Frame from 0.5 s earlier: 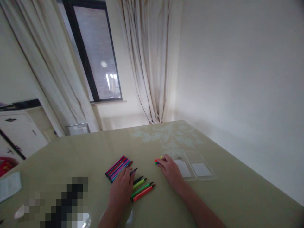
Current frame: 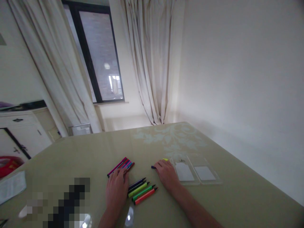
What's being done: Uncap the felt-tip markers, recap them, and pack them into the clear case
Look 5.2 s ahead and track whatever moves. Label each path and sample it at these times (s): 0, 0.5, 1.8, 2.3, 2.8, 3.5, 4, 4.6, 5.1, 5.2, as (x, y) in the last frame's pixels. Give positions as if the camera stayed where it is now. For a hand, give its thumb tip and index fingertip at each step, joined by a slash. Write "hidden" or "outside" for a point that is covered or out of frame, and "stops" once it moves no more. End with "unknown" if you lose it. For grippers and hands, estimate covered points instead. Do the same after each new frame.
brown marker: (130, 168) hidden (136, 181) stops
light blue marker: (128, 165) (128, 165) (127, 168) (138, 171) (149, 179) (134, 176) (133, 181) stops
pink marker: (125, 165) (125, 165) (125, 165) (125, 165) (125, 165) (125, 165) (126, 172) (147, 178) (130, 172) (132, 174)
brown cap: (133, 164) hidden (165, 166) (165, 166) (166, 166) (166, 166) (166, 166) (166, 166) (166, 166) hidden
light blue cap: hidden hidden (129, 165) (141, 169) (151, 179) (157, 169) stops
pink cap: hidden hidden hidden (129, 163) (129, 163) (129, 163) (129, 168) (151, 177) (167, 161) (166, 165)
right hand: (156, 168)/(154, 168) (156, 169)/(152, 166) (167, 165)/(165, 167) (156, 170)/(154, 163) (150, 182)/(148, 178) (158, 170)/(157, 169) (161, 163)/(160, 164) (150, 179)/(150, 178) (168, 160)/(165, 161) (165, 163)/(164, 165)

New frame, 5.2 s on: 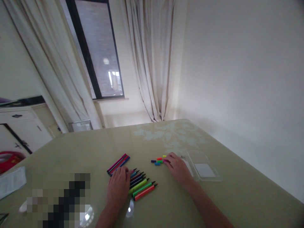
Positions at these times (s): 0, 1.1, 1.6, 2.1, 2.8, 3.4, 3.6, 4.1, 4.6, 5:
pink marker: (132, 171) (129, 178) stops
blue marker: (121, 165) (126, 165) (147, 170) (137, 172) (125, 180) stops
red marker: (120, 164) (120, 164) (120, 164) (120, 164) (125, 164) (137, 164) (149, 170) (136, 168) (128, 173) (118, 178)
blue cap: (128, 158) (131, 161) (153, 167) (157, 165) (157, 169) stops
red cap: hidden (127, 161) (127, 161) (127, 161) (127, 160) (141, 161) (152, 168) (160, 167) (167, 165) (167, 168)
left hand: (129, 170)/(128, 174) (119, 170)/(120, 169) (137, 171)/(138, 170) (139, 173)/(137, 176) (121, 168)/(122, 167) (128, 167)/(130, 166) (139, 171)/(141, 172) (133, 169)/(136, 169) (122, 167)/(123, 169) (115, 169)/(115, 169)
right hand: (165, 160)/(163, 162) (157, 169)/(155, 169) (153, 170)/(150, 162) (159, 165)/(155, 164) (160, 169)/(157, 169) (153, 170)/(151, 160) (151, 171)/(149, 166) (163, 162)/(159, 161) (167, 167)/(164, 167) (168, 169)/(164, 170)

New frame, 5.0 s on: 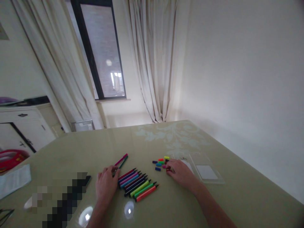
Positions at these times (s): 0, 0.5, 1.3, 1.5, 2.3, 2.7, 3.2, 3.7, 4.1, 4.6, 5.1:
orange marker: (146, 194) (146, 194) (146, 194) (146, 194) (146, 194) (146, 194) (146, 194) (146, 194) (146, 194) (150, 189) (148, 185)
bright green marker: (144, 190) (144, 190) (144, 190) (144, 190) (144, 190) (144, 190) (144, 190) (144, 190) (144, 190) (150, 186) (148, 183)
yellow marker: (140, 188) (140, 188) (140, 188) (140, 188) (140, 188) (140, 188) (140, 188) (140, 188) (140, 188) (147, 184) (146, 182)
light blue marker: (131, 181) (131, 181) (131, 181) (131, 181) (131, 181) (131, 181) (131, 181) (131, 181) (129, 182) (126, 184) (123, 185)
pink marker: (130, 179) (130, 179) (130, 179) (130, 179) (130, 179) (130, 179) (130, 179) (130, 179) (127, 180) (124, 180) (121, 181)
blue marker: (128, 177) (128, 177) (128, 177) (128, 177) (128, 177) (128, 177) (128, 177) (128, 177) (126, 179) (124, 182) (121, 184)
red marker: (127, 175) (127, 175) (127, 175) (127, 175) (127, 175) (127, 175) (127, 175) (127, 175) (123, 178) (119, 182) (122, 181)
dark green marker: (121, 165) (149, 172) (148, 176) (143, 173) (126, 174) (126, 174) (126, 174) (126, 174) (124, 175) (122, 177) (121, 175)
magenta marker: (121, 160) (121, 160) (121, 160) (121, 160) (120, 160) (122, 163) (149, 174) (125, 167) (120, 173) (120, 174) (119, 171)
dark green cap: (126, 158) (155, 172) (155, 175) (157, 174) (163, 172) (162, 175) stops
magenta cap: (126, 155) (126, 155) (126, 155) (126, 155) (126, 155) (128, 156) (154, 173) (166, 158) (155, 156) stops
left hand: (117, 169)/(116, 169) (141, 173)/(143, 173) (147, 177)/(149, 181) (140, 172)/(143, 177) (118, 166)/(117, 163) (116, 166)/(118, 166) (145, 175)/(148, 173) (122, 168)/(123, 168) (144, 174)/(140, 166) (153, 186)/(144, 170) (150, 181)/(139, 166)
right hand: (169, 170)/(166, 170) (153, 175)/(151, 168) (153, 179)/(151, 174) (163, 168)/(159, 164) (162, 174)/(160, 175) (160, 169)/(159, 169) (154, 173)/(152, 171) (166, 154)/(163, 155) (157, 153)/(157, 157) (180, 154)/(178, 155) (175, 158)/(174, 163)

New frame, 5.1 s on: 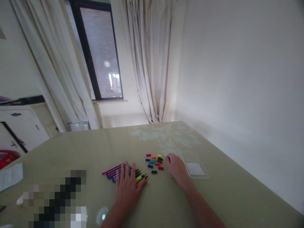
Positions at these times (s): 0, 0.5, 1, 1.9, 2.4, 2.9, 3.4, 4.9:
orange marker: (141, 182) (139, 179) (138, 177) (140, 174) (141, 174) (141, 172) (139, 169) (145, 183)
bright green marker: (140, 180) (139, 179) (134, 169) stops
yellow marker: (139, 179) (136, 176) (134, 171) stops
light blue marker: (115, 180) (116, 177) hidden hidden hidden hidden hidden (124, 159)
pink marker: (114, 177) hidden hidden hidden hidden hidden hidden (123, 164)
blue marker: (113, 176) hidden hidden hidden hidden hidden hidden (120, 164)
red marker: (113, 174) hidden hidden hidden hidden hidden hidden (118, 164)
dark green marker: (114, 171) (113, 172) hidden hidden hidden hidden hidden (116, 163)
magenta marker: (113, 169) (112, 168) (112, 163) stops
orange cap: (153, 158) (153, 158) (153, 158) hidden hidden hidden (154, 163) (153, 179)
left hand: (143, 179)/(133, 165) (141, 176)/(130, 163) (141, 173)/(131, 161) (140, 172)/(139, 172) (142, 170)/(140, 173) (142, 169)/(140, 172) (139, 168)/(141, 167) (146, 182)/(145, 185)
right hand: (167, 157)/(167, 161) (165, 157)/(164, 161) (164, 158)/(163, 161) (157, 159)/(152, 157) (156, 160)/(153, 161) (158, 162)/(154, 163) (153, 163)/(152, 162) (152, 162)/(150, 163)

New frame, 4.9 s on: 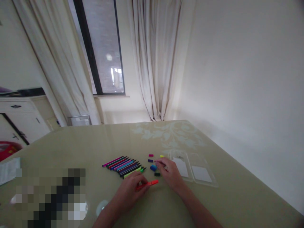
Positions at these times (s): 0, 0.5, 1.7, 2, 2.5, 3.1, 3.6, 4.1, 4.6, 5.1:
orange marker: (147, 186) (148, 201) stops
navy marker: hidden hidden (133, 166) (134, 165) (139, 167) (145, 170) (147, 184) (147, 194) stops
orange cap: (155, 182) (161, 195) stops
navy cap: (151, 161) (151, 161) (155, 162) (155, 163) (155, 162) (152, 169) (157, 180) (159, 189) stops
left hand: (148, 184)/(147, 186) (142, 179)/(142, 180) (127, 168)/(128, 170) (128, 167)/(130, 168) (136, 169)/(138, 168) (141, 171)/(143, 169) (147, 186)/(148, 184) (142, 177)/(140, 180) (137, 176)/(136, 176) (113, 162)/(115, 161)
right hand: (155, 163)/(152, 163) (150, 168)/(147, 165) (155, 163)/(154, 161) (155, 163)/(154, 161) (155, 164)/(153, 162) (152, 171)/(151, 168) (156, 164)/(154, 166) (155, 175)/(155, 175) (154, 173)/(154, 172) (154, 175)/(154, 172)

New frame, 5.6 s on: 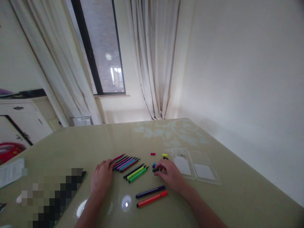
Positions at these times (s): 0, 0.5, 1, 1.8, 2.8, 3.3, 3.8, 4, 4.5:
bright green marker: (138, 175) (138, 175) (138, 175) (138, 175) (138, 175) (146, 171) (146, 170) (146, 170) (151, 173)
dark green marker: (120, 160) (121, 157) (143, 166) (149, 170) (148, 188) stops
bright green cap: (159, 164) (159, 164) (159, 164) (159, 164) (159, 164) (159, 163) (156, 163) (155, 164) (154, 169)
dark green cap: (156, 170) (157, 165) (158, 161) (156, 168) (159, 184) stops
left hand: (113, 162)/(114, 162) (118, 159)/(119, 158) (141, 167)/(143, 165) (145, 171)/(148, 170) (139, 174)/(139, 175) (141, 171)/(141, 171) (143, 170)/(143, 168) (143, 170)/(144, 168) (146, 173)/(149, 171)
right hand: (155, 173)/(155, 170) (156, 167)/(155, 165) (157, 163)/(156, 161) (154, 169)/(154, 167) (161, 162)/(160, 164) (161, 163)/(160, 164) (157, 163)/(155, 163) (156, 164)/(154, 164) (155, 166)/(153, 167)

